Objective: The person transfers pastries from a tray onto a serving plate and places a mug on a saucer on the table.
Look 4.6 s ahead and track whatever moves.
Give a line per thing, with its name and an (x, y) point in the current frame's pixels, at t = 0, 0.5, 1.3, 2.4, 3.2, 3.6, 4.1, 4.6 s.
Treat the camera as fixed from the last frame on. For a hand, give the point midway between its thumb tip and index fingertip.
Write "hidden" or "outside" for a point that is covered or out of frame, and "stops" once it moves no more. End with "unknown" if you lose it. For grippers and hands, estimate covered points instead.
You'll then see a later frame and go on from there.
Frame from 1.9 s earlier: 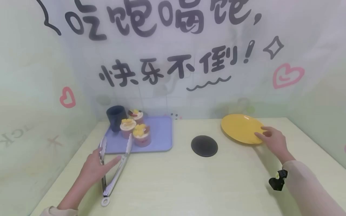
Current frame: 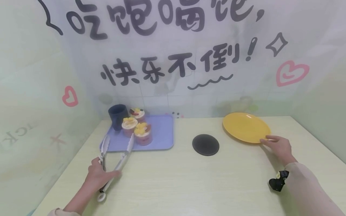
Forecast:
metal tongs with white tips: (113, 164) (111, 158) (107, 155) (109, 158) (117, 157) (120, 154) (126, 153) (129, 151)
left hand: (105, 164) (100, 162) (99, 161) (98, 165) (107, 162) (110, 159) (116, 157) (119, 155)

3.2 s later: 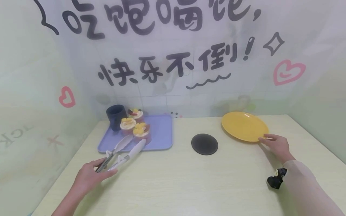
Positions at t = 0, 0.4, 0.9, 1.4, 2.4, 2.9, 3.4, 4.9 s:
metal tongs with white tips: (116, 157) (119, 155) (125, 154) (128, 152) (130, 149) (128, 148) (128, 148) (141, 139)
pink cupcake with yellow fruit chunks: (142, 133) (142, 133) (142, 133) (142, 133) (142, 132) (142, 132) (142, 132) (155, 124)
left hand: (106, 163) (109, 160) (115, 158) (118, 155) (122, 152) (121, 151) (121, 151) (133, 143)

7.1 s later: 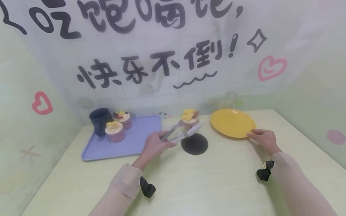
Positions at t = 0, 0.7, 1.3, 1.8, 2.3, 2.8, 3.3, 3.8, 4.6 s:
metal tongs with white tips: (177, 133) (189, 131) (201, 127) (204, 126) (207, 126) (212, 125) (214, 122) (216, 121) (220, 119)
pink cupcake with yellow fruit chunks: (190, 119) (203, 118) (214, 115) (218, 114) (220, 114) (223, 113) (225, 111) (225, 111) (230, 110)
left hand: (169, 137) (183, 135) (193, 135) (197, 134) (200, 132) (205, 130) (207, 129) (208, 129) (214, 126)

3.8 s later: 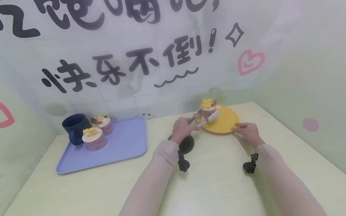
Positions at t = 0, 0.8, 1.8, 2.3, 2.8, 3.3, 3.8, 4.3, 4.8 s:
metal tongs with white tips: (200, 119) (204, 117) (206, 118) (206, 118) (203, 117) (196, 116) (184, 115) (179, 116) (176, 118)
left hand: (193, 127) (198, 124) (199, 124) (200, 123) (197, 123) (189, 123) (177, 123) (174, 122) (169, 126)

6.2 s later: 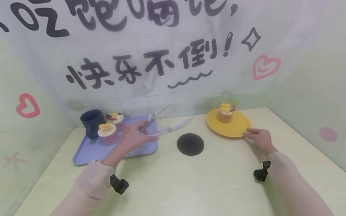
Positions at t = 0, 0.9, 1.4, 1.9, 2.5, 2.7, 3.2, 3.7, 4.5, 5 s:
metal tongs with white tips: (158, 125) (140, 137) (132, 142) (125, 147) (116, 154) (114, 155) (108, 159) (101, 162) (89, 167) (81, 168)
left hand: (149, 128) (131, 139) (122, 146) (115, 152) (107, 159) (104, 161) (99, 164) (89, 168) (75, 174) (67, 176)

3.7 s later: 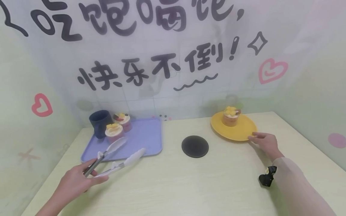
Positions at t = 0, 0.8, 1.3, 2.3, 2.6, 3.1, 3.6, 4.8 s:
metal tongs with white tips: (108, 161) (97, 165) (89, 166) (92, 158) (95, 156) (98, 153) (101, 151) (102, 148)
left hand: (97, 166) (84, 171) (76, 173) (79, 165) (83, 163) (88, 159) (91, 156) (94, 152)

